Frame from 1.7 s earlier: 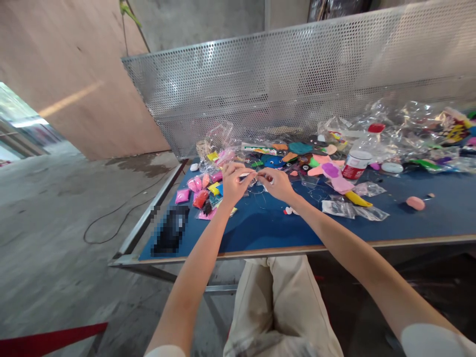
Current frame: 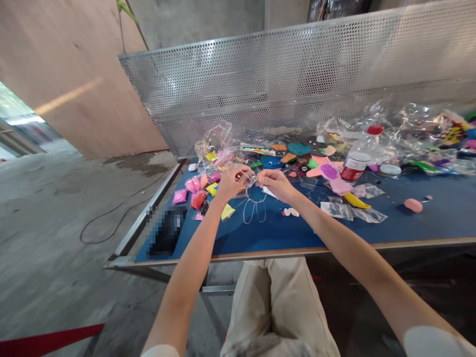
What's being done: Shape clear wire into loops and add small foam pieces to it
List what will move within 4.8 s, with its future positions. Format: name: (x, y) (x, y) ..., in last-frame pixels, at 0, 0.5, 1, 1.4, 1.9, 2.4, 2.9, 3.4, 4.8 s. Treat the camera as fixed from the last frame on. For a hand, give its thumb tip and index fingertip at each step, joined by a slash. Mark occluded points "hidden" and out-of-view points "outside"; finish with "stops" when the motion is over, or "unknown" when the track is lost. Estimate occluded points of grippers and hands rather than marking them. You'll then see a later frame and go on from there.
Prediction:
looped wire frame: (255, 196) (256, 180) (252, 187) (255, 188) (255, 187) (257, 192) (252, 190) (252, 189) (256, 181)
left hand: (252, 172)/(252, 174) (259, 185)/(253, 193) (252, 177)/(254, 176) (259, 174)/(255, 183) (256, 180)/(257, 183) (257, 180)/(251, 174) (256, 177)/(251, 179) (251, 174)/(247, 179) (239, 173)/(249, 168)
right hand: (258, 180)/(260, 183) (261, 172)/(262, 173) (254, 175)/(257, 179) (260, 173)/(260, 177) (257, 173)/(261, 176) (254, 179)/(257, 182) (253, 177)/(256, 179) (250, 180)/(252, 184) (261, 168)/(263, 173)

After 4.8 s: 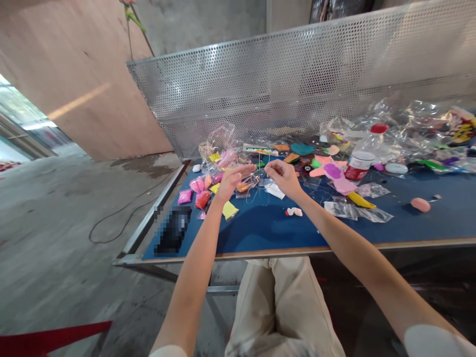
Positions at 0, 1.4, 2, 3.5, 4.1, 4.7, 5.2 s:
looped wire frame: (259, 180) (258, 184) (256, 185) (261, 196) (262, 169) (258, 181) (257, 183)
left hand: (242, 172)/(253, 168) (263, 180)/(258, 177) (255, 175)/(253, 179) (252, 175)/(253, 171) (244, 168)/(249, 167) (259, 179)/(255, 174) (262, 178)/(261, 180)
right hand: (264, 168)/(266, 172) (262, 174)/(261, 176) (257, 177)/(258, 180) (260, 180)/(262, 181) (271, 163)/(269, 166) (261, 173)/(259, 177) (265, 175)/(256, 179)

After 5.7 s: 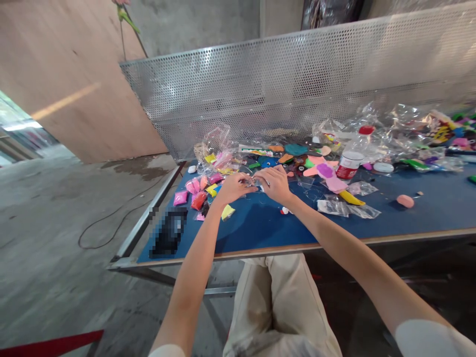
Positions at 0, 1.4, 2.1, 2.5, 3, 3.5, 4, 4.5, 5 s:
left hand: (260, 188)/(254, 186) (255, 178)/(252, 184) (252, 176)/(252, 172) (253, 177)/(255, 170) (254, 176)/(256, 174) (260, 180)/(251, 180) (255, 180)/(253, 181) (257, 176)/(244, 162) (253, 179)/(250, 182)

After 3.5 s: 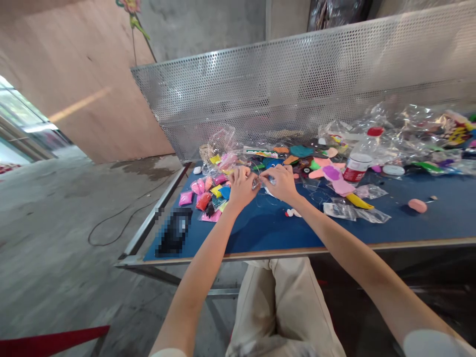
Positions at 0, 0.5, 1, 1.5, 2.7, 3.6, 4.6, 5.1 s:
looped wire frame: (258, 184) (258, 189) (259, 186) (258, 190) (264, 199) (258, 187) (260, 182) (259, 181)
left hand: (265, 182)/(256, 181) (260, 182)/(258, 182) (262, 177)/(250, 163) (258, 180)/(255, 183) (262, 181)/(259, 174) stops

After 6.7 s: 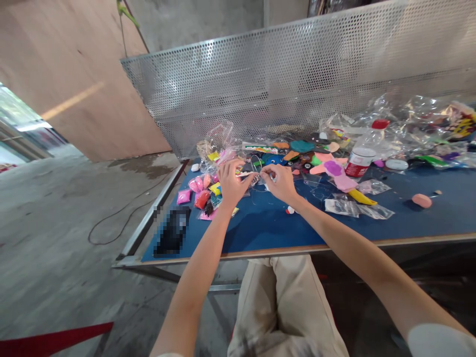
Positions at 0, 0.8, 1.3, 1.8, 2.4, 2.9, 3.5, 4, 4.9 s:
looped wire frame: (258, 178) (258, 183) (258, 187) (261, 195) (258, 192) (256, 189) (258, 189) (260, 193) (258, 174)
left hand: (257, 172)/(247, 166) (258, 180)/(257, 180) (259, 183)/(257, 180) (260, 188)/(257, 183) (256, 175)/(254, 181) (255, 178)/(259, 172) (257, 181)/(257, 181) (260, 183)/(257, 180) (187, 214)/(170, 201)

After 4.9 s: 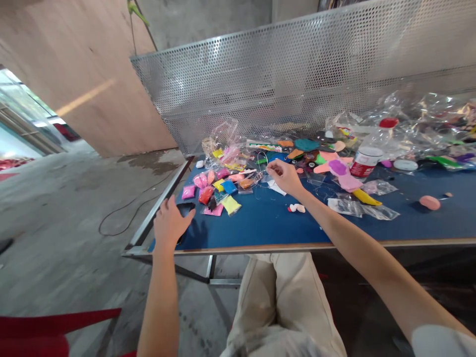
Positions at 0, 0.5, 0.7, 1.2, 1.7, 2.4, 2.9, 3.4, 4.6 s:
left hand: (192, 209)/(175, 196) (190, 217)/(169, 208) (215, 198)/(215, 190) (266, 170)/(269, 168) (264, 169)/(259, 166) (260, 165)/(258, 162) (242, 172)/(242, 166) (243, 171)/(245, 169) (234, 159)/(229, 154)
right hand: (267, 170)/(268, 172) (265, 172)/(266, 174) (265, 171)/(267, 173) (269, 169)/(269, 171) (266, 170)/(266, 172) (265, 173)/(264, 176) (276, 160)/(277, 163) stops

